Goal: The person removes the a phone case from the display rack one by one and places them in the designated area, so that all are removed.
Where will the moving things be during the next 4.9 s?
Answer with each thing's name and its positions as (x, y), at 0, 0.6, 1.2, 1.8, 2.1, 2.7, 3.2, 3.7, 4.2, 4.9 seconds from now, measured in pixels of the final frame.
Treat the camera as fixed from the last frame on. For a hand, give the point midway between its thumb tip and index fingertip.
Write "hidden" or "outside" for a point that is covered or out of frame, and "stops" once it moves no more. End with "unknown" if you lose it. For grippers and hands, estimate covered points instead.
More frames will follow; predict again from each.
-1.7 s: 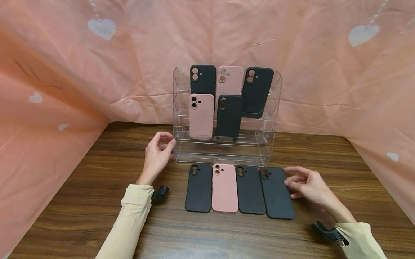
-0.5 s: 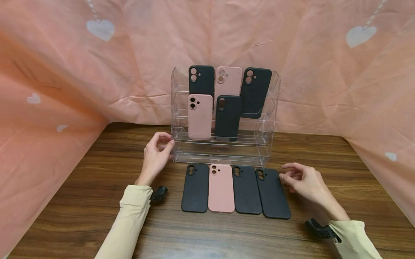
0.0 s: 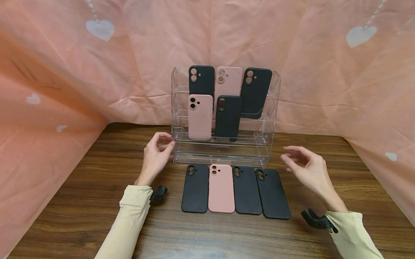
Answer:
black phone case: (228, 118) (228, 118) (228, 118) (228, 118) (228, 118) (227, 118) (227, 118) (231, 113) (238, 118) (252, 133)
right hand: (285, 154) (275, 139) (260, 128) (250, 121) (245, 121) (240, 122) (241, 122) (245, 117) (252, 122) (269, 129)

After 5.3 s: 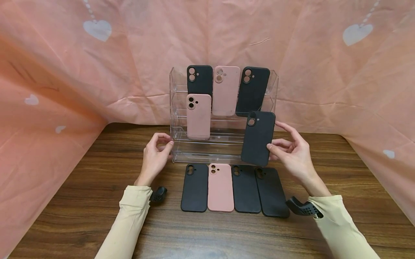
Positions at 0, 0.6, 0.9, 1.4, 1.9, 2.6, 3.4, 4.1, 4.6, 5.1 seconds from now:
black phone case: (258, 139) (269, 148) (278, 153) (288, 161) (296, 174) (299, 187) (298, 193) (297, 194) (292, 192) (292, 192)
right hand: (275, 134) (288, 143) (296, 148) (306, 156) (313, 167) (313, 178) (310, 184) (308, 187) (312, 182) (309, 169)

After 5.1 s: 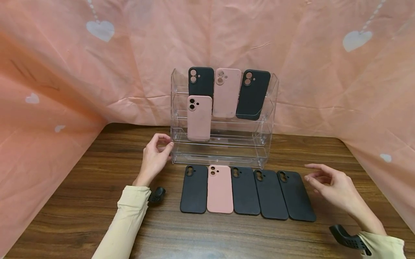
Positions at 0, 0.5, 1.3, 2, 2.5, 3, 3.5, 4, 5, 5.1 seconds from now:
right hand: (308, 172) (300, 159) (281, 141) (266, 134) (253, 128) (240, 122) (230, 120) (220, 119) (215, 119) (216, 118)

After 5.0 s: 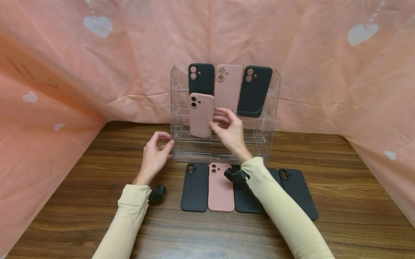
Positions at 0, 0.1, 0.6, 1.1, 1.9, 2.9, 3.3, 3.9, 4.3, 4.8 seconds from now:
pink phone case: (202, 115) (202, 115) (204, 111) (211, 115) (228, 123) (253, 133) (264, 137) (280, 142) (291, 146) (302, 154)
right hand: (216, 117) (216, 116) (219, 110) (226, 111) (244, 119) (269, 128) (280, 132) (296, 137) (307, 142) (318, 149)

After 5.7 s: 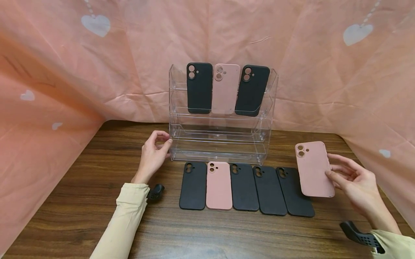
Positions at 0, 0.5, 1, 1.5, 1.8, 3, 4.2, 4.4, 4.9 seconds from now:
pink phone case: (314, 169) (324, 179) (325, 189) (322, 192) stops
right hand: (328, 164) (338, 173) (335, 181) (331, 186) (331, 187) (330, 183) (296, 150) (290, 147) (277, 143)

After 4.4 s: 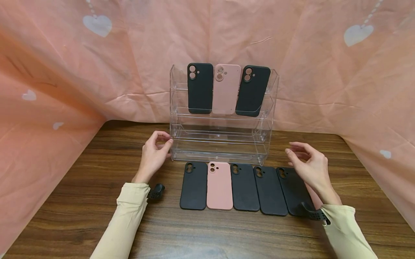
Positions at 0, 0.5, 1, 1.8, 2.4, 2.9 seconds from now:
left hand: (175, 139) (175, 139) (173, 134) (188, 92) (194, 83) (193, 81)
right hand: (291, 148) (278, 143) (272, 142) stops

